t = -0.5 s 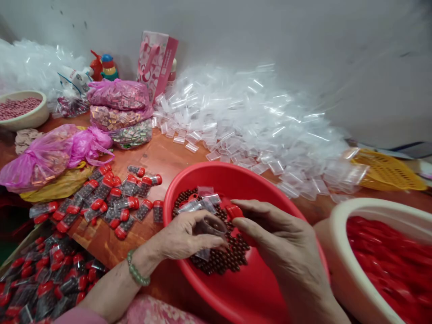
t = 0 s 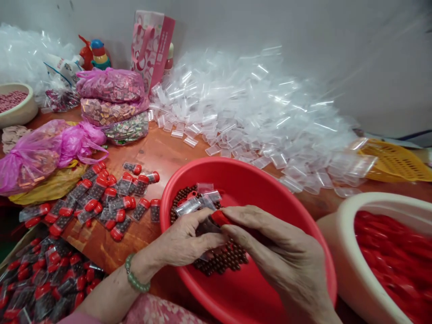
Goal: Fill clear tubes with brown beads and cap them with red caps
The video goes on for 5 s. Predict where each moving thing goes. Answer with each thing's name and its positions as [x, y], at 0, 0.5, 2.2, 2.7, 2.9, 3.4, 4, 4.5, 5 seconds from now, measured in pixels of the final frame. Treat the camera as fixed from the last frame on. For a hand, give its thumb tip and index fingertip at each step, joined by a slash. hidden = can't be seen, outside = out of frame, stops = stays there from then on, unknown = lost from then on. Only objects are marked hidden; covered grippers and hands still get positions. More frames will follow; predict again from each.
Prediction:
red cap: [219, 218] [213, 215] [209, 213] [201, 203] [203, 209] [148, 191] [133, 183] [124, 178] [124, 178]
clear tube filled with brown beads: [208, 228] [206, 225] [204, 222] [198, 215] [198, 218] [144, 201] [130, 192] [120, 186] [120, 186]
left hand: [242, 242]/[241, 231] [242, 240]/[232, 234] [240, 239]/[226, 237] [226, 218]/[219, 226] [223, 218]/[220, 231] [151, 197]/[153, 201] [134, 188]/[132, 177] [168, 211]/[172, 193] [169, 210]/[174, 195]
right hand: [226, 226]/[222, 217] [214, 232]/[210, 218] [202, 233]/[203, 199] [202, 232]/[207, 193] [202, 238]/[210, 195] [201, 207]/[196, 187] [199, 192]/[199, 188] [190, 207]/[184, 205] [202, 184]/[205, 179]

